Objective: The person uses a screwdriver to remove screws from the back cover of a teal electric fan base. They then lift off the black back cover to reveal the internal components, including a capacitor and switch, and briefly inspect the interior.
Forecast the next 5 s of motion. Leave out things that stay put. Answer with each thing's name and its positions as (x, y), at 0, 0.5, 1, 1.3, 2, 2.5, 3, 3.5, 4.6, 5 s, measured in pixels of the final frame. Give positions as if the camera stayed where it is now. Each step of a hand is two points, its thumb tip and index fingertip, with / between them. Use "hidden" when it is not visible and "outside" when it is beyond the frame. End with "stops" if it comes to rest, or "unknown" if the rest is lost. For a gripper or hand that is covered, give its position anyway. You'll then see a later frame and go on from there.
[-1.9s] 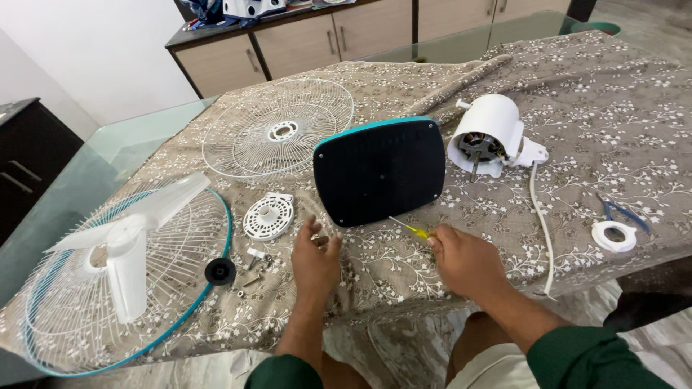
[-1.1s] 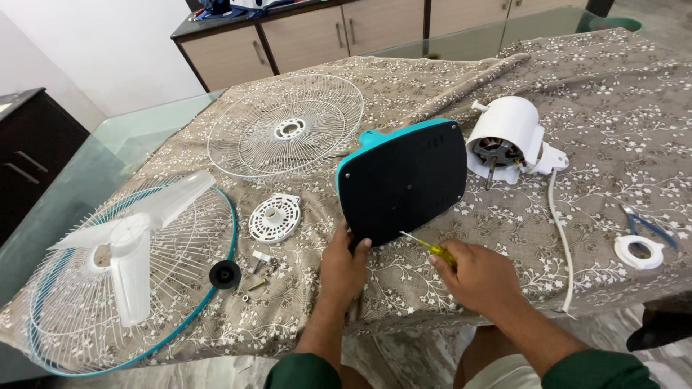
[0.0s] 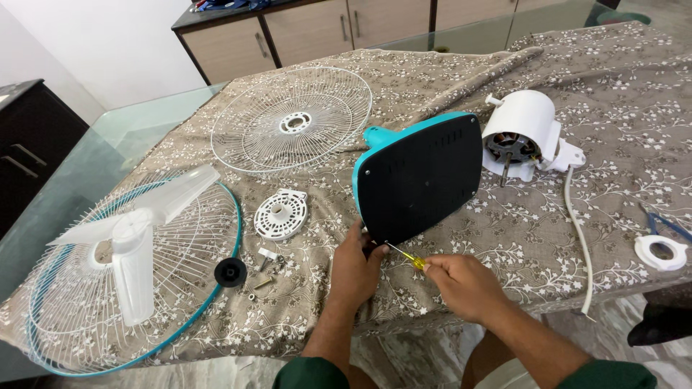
right hand: (429, 267)/(424, 267) (417, 256)/(413, 269) (415, 265)/(419, 255) (418, 272)/(418, 260) (422, 264)/(430, 254) (429, 260)/(435, 254) (409, 263)/(426, 249) (404, 261)/(420, 249) (413, 264)/(423, 250) (412, 264)/(420, 247)

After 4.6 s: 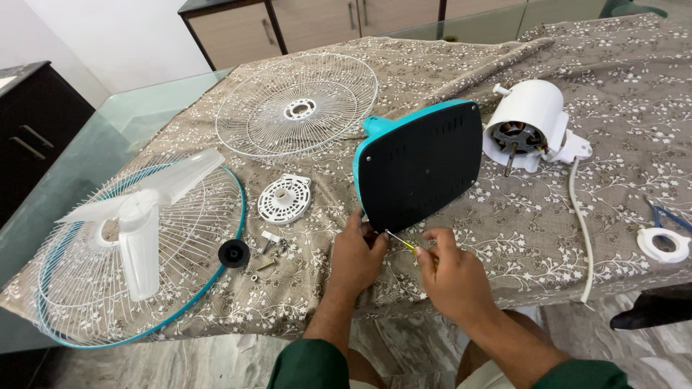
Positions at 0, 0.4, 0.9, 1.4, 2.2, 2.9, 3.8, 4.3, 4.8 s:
yellow screwdriver: (415, 249) (416, 249) (409, 255) (495, 183) (493, 189) (488, 188) (482, 186) (468, 202) (594, 198)
teal fan base with black cover: (418, 165) (419, 166) (417, 165) (411, 164) stops
small silver screw: (386, 231) (387, 232) (376, 228) (366, 224) (361, 220) hidden hidden hidden hidden
small silver screw: (474, 182) (473, 182) (471, 182) (467, 185) (464, 198) (463, 198) hidden hidden (467, 198)
left hand: (384, 235)/(363, 203) (385, 236)/(363, 203) (382, 236)/(363, 203) (363, 227)/(352, 230) (361, 219)/(356, 222) (363, 222)/(360, 237) (303, 246)/(297, 251) (307, 248)/(295, 244) (314, 244)/(298, 231)
right hand: (416, 251)/(427, 238) (415, 251)/(424, 234) (420, 254)/(421, 230) (484, 181)/(488, 177) (474, 189)/(474, 198) (472, 189)/(477, 209) (468, 189)/(475, 197) (462, 205)/(474, 201) (568, 201)/(587, 228)

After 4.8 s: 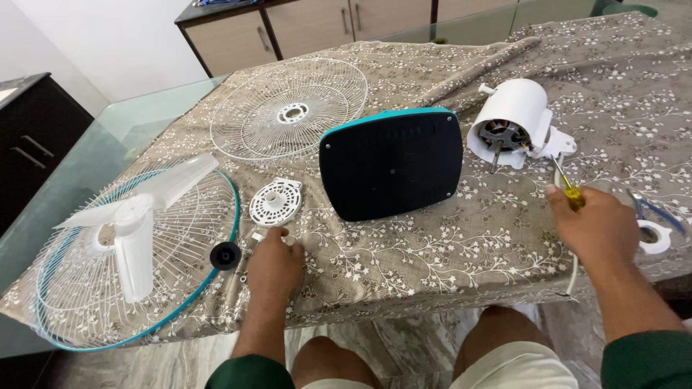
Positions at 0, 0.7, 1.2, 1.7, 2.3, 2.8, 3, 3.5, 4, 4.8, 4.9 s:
yellow screwdriver: (570, 189) (576, 195) (477, 181) (461, 192) (458, 211) (461, 208) (463, 200) (464, 192) stops
white power cord: (574, 264) (568, 182) (612, 224) stops
left hand: (299, 242)/(282, 230) (363, 225)/(319, 196) (352, 221)/(326, 208) (350, 222)/(329, 210) (361, 226)/(318, 201) (360, 225)/(324, 204) (358, 211)/(327, 205) (362, 195)/(341, 180) (360, 197)/(339, 183) stops
right hand: (545, 193)/(565, 219) (567, 215)/(591, 219) (474, 191)/(464, 200) (455, 202)/(459, 210) (462, 221)/(462, 219) (465, 215)/(463, 213) (470, 204)/(467, 205) (469, 191)/(467, 207) (454, 197)/(465, 194) (462, 198)/(478, 179) (460, 198)/(477, 180)

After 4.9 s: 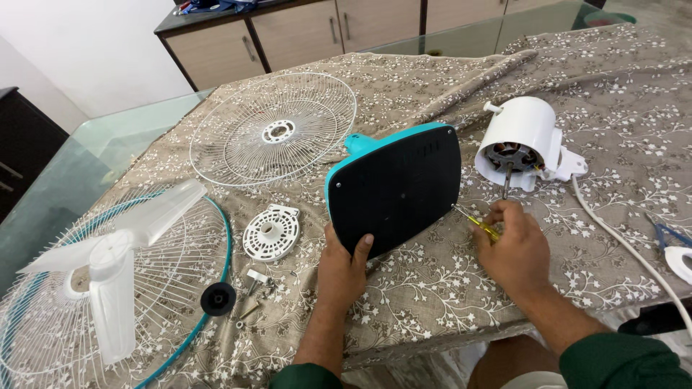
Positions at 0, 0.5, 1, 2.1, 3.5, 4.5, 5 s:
left hand: (369, 233)/(344, 221) (371, 234)/(344, 216) (372, 235)/(345, 219) (365, 233)/(339, 219) (366, 234)/(341, 222) (368, 248)/(324, 227) (365, 270)/(339, 257)
right hand: (477, 229)/(495, 211) (476, 223)/(494, 210) (480, 223)/(491, 209) (487, 223)/(485, 213) (471, 228)/(478, 228) (491, 234)/(486, 224) (456, 225)/(458, 219)

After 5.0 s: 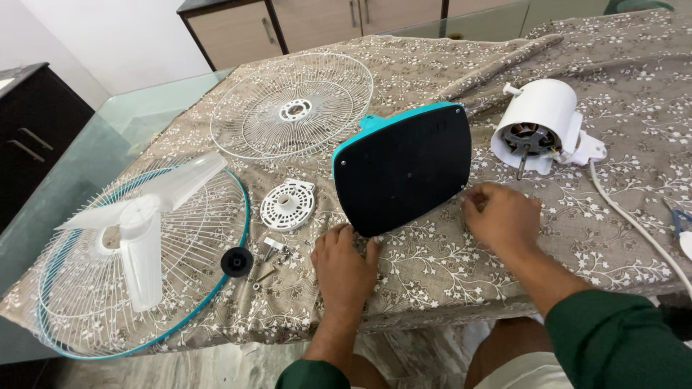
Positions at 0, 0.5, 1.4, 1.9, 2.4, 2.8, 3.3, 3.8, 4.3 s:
small silver screw: (464, 188) (463, 189) (460, 188) (459, 186) (427, 215) (397, 242) (387, 256) hidden hidden
left hand: (374, 241)/(350, 227) (374, 241)/(350, 228) (376, 240)/(353, 227) (376, 240)/(351, 227) (369, 238)/(353, 234) (376, 239)/(371, 241) (389, 257)/(386, 258) (300, 248)/(297, 246) (292, 253)/(286, 246)
right hand: (466, 201)/(469, 196) (460, 191)/(469, 196) (463, 191)/(467, 188) (461, 188)/(466, 189) (463, 200)/(466, 203) (400, 251)/(399, 241) (392, 262)/(391, 249) (391, 262)/(398, 253) (404, 248)/(410, 241)

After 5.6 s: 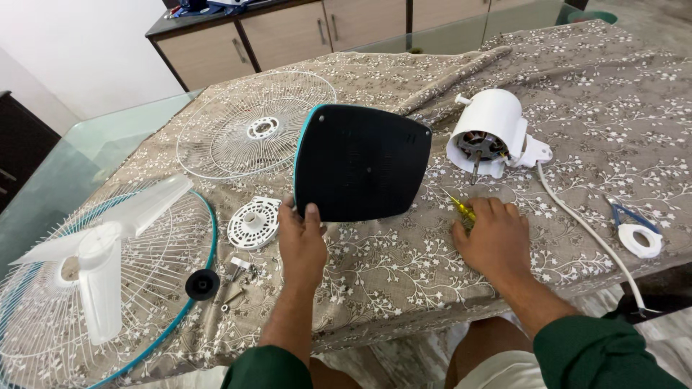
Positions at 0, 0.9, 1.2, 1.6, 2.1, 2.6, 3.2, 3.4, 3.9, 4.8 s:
yellow screwdriver: (464, 209) (464, 209) (465, 214) (468, 209) (437, 236) (370, 260) (373, 259) (391, 258) (391, 265) (381, 272)
teal fan base with black cover: (361, 163) (379, 197) (386, 195) (380, 176) (381, 173) (381, 172) (380, 173) (377, 177) (376, 187) (371, 188)
left hand: (314, 204)/(306, 197) (360, 226)/(305, 202) (368, 254)/(346, 240) (366, 236)/(338, 215) (357, 251)/(329, 214) (356, 248)/(328, 217) (359, 248)/(335, 223) (366, 255)/(342, 235) (359, 239)/(349, 229) (356, 239)/(347, 232)
right hand: (458, 225)/(472, 206) (460, 227)/(474, 205) (465, 226)/(474, 209) (476, 220)/(479, 208) (439, 239)/(450, 227) (386, 260)/(384, 246) (389, 260)/(387, 248) (401, 259)/(403, 257) (399, 257)/(415, 275) (390, 266)/(406, 269)

